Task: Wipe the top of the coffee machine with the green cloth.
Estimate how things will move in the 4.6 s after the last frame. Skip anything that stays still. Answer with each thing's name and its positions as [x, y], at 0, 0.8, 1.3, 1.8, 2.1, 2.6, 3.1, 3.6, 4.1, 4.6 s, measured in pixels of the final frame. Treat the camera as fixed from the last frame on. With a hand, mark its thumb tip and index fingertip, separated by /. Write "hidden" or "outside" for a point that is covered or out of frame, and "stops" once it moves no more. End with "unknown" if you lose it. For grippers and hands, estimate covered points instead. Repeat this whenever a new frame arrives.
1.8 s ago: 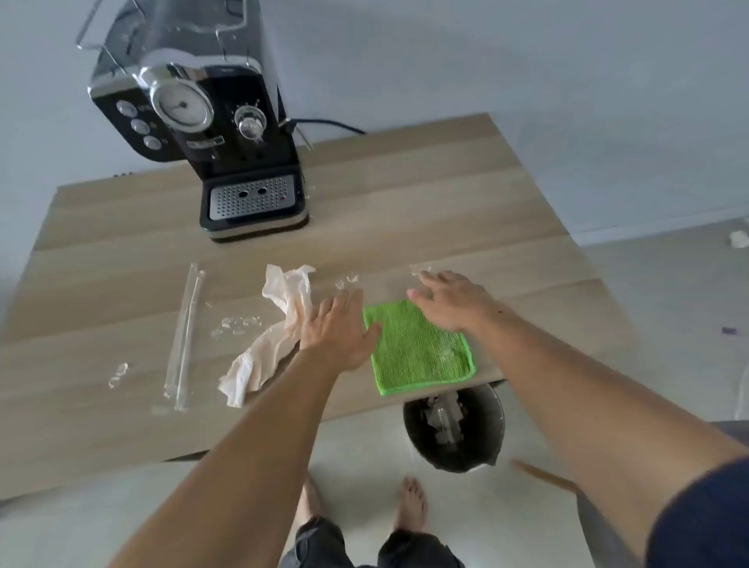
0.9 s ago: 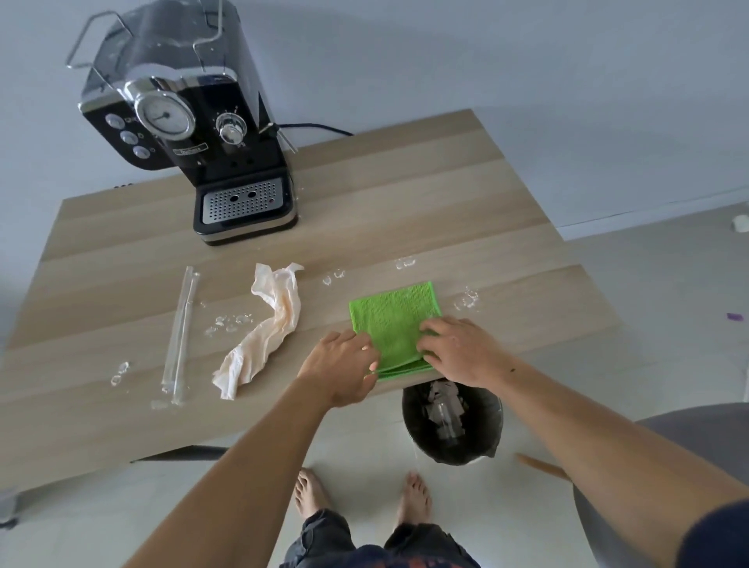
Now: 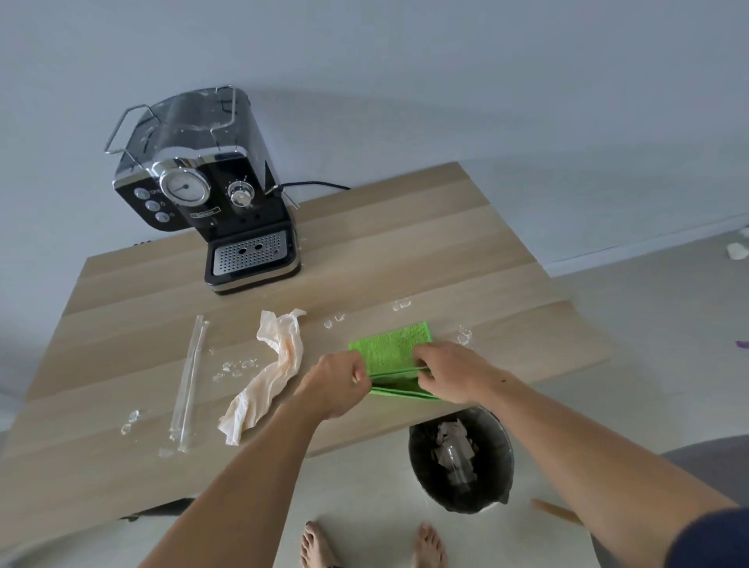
green cloth: [392, 358] [313, 235] [198, 232] [215, 193] [224, 146] [217, 179] [214, 173] [240, 145] [230, 133] [216, 123]
left hand: [362, 379]/[362, 381] [273, 225]/[271, 231] [203, 158]/[190, 190] [189, 150]/[189, 158] [179, 127]/[190, 128] [187, 142]/[187, 131] [162, 137]/[173, 127] [150, 126]/[141, 99] [152, 118]/[134, 89] [166, 133]/[134, 89]
right hand: [420, 366]/[416, 364] [298, 162]/[288, 158] [233, 164]/[233, 154] [238, 135]/[236, 136] [218, 81]/[224, 75] [198, 120]/[209, 124] [226, 136]/[220, 134] [239, 125]/[219, 125] [237, 136]/[213, 122] [227, 131]/[198, 118]

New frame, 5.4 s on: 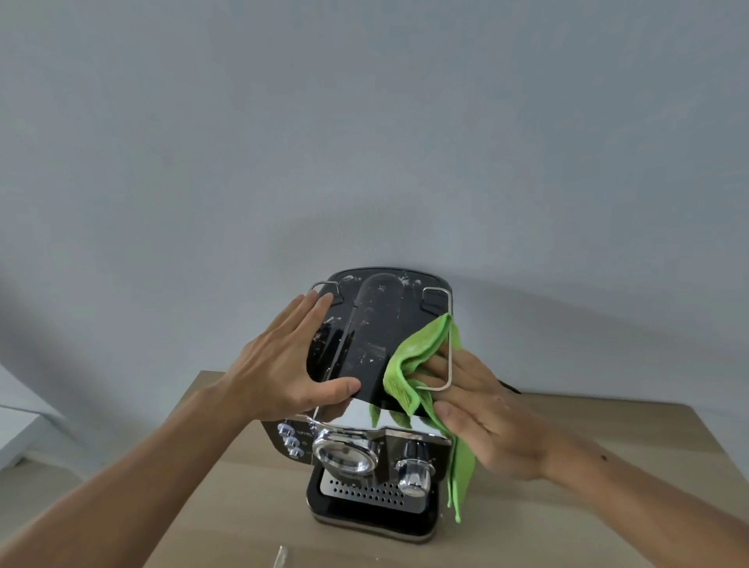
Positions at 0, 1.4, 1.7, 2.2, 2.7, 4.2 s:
green cloth: [419, 375] [408, 322] [406, 344] [406, 368] [403, 351] [438, 294]
right hand: [437, 394]/[398, 363] [426, 342]/[402, 306] [424, 356]/[399, 324] [427, 379]/[394, 351] [422, 360]/[393, 331] [433, 283]/[411, 277]

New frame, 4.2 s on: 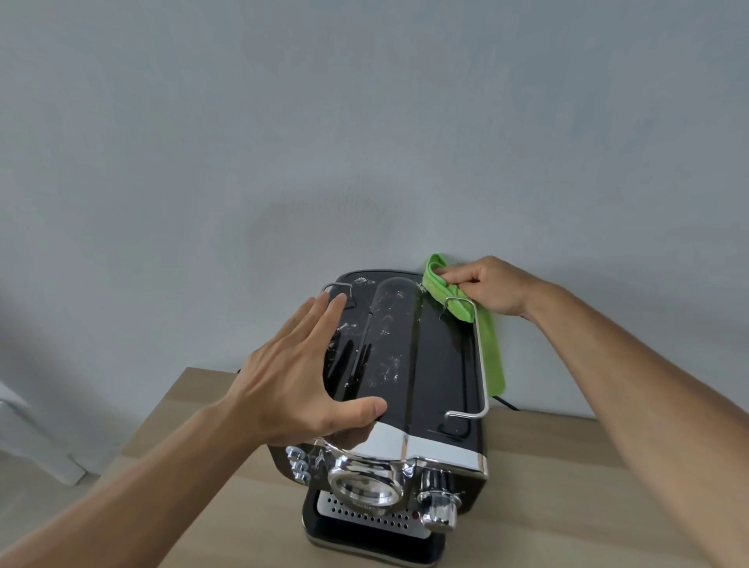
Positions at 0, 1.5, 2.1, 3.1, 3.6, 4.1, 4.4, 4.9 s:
green cloth: [459, 305] [394, 275] [352, 282] [355, 278] [408, 280] [411, 290] [416, 289] [419, 297]
left hand: [381, 408]/[342, 284] [381, 403]/[336, 279] [381, 400]/[330, 275] [379, 401]/[329, 273] [380, 404]/[329, 276] [380, 402]/[328, 275] [383, 403]/[344, 282] [371, 414]/[332, 282]
right hand: [454, 293]/[430, 284] [394, 272]/[379, 270] [353, 284]/[331, 284] [362, 276]/[335, 276] [416, 284]/[403, 290] [374, 302]/[354, 301] [377, 297]/[363, 288] [366, 312]/[355, 291]

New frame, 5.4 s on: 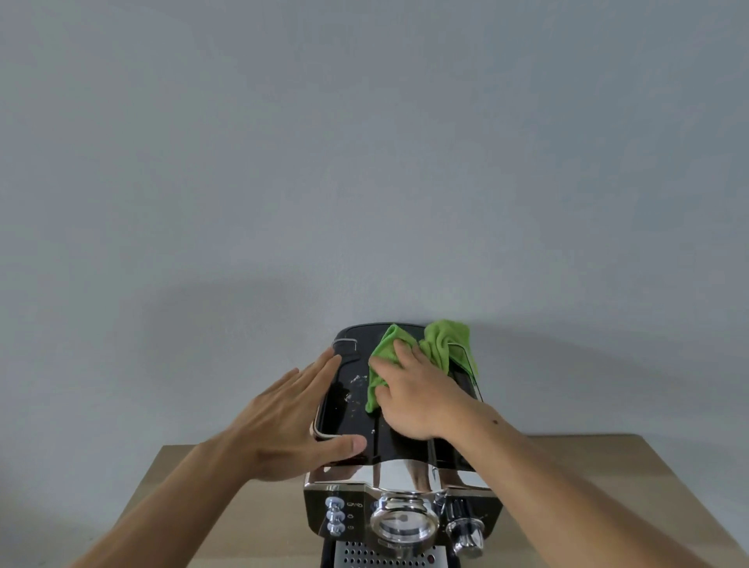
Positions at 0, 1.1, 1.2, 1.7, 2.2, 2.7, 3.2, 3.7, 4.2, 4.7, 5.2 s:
green cloth: [421, 354] [418, 369] [418, 376] [427, 387] [417, 397] [409, 366] [398, 358] [405, 364] stops
left hand: [365, 444]/[343, 344] [354, 440]/[340, 353] [353, 439]/[339, 353] [354, 444]/[338, 356] [356, 438]/[340, 355] stops
right hand: [378, 381]/[370, 350] [388, 422]/[388, 370] [386, 432]/[386, 379] [412, 452]/[393, 391] [382, 459]/[362, 408] [373, 421]/[367, 359] [353, 404]/[343, 353] [358, 406]/[329, 373] [374, 404]/[339, 384] [378, 391]/[359, 374] [369, 394]/[352, 365]

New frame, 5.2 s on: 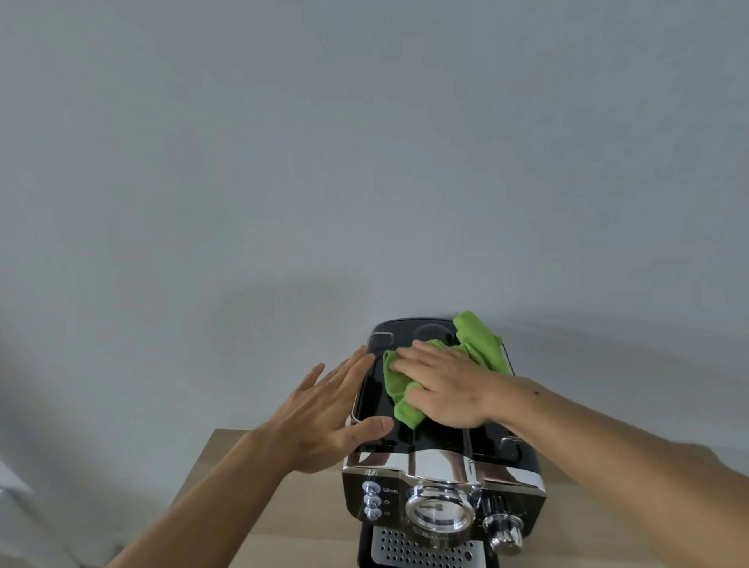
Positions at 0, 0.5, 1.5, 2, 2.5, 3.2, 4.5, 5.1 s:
green cloth: [445, 361] [442, 358] [463, 422] [457, 433] [486, 431] [516, 444] [442, 380] [460, 377]
right hand: [405, 387]/[388, 358] [393, 387]/[368, 361] [408, 505]/[378, 472] [374, 525]/[353, 475] [446, 493]/[438, 450] [500, 507]/[480, 461] [380, 384]/[354, 362] [407, 332]/[401, 320]

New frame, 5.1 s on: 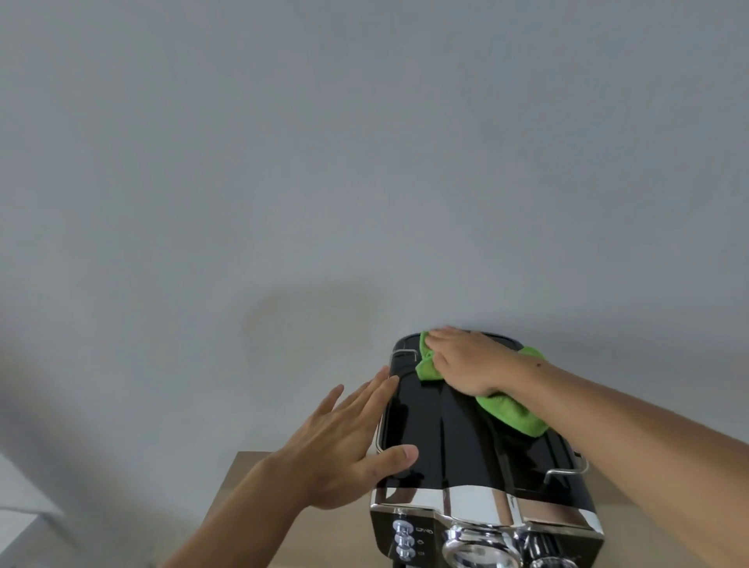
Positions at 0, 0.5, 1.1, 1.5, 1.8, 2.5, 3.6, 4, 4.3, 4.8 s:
green cloth: [491, 396] [484, 382] [499, 402] [523, 420] [528, 441] outside [567, 533] [585, 504] [589, 480] [562, 421]
right hand: [431, 349]/[423, 336] [420, 337]/[400, 332] [445, 368]/[448, 343] [477, 380]/[507, 361] [472, 450]/[460, 400] [635, 503]/[623, 472] [569, 543]/[541, 495] [576, 473]/[531, 442] [533, 397]/[506, 373] [517, 353]/[493, 342]

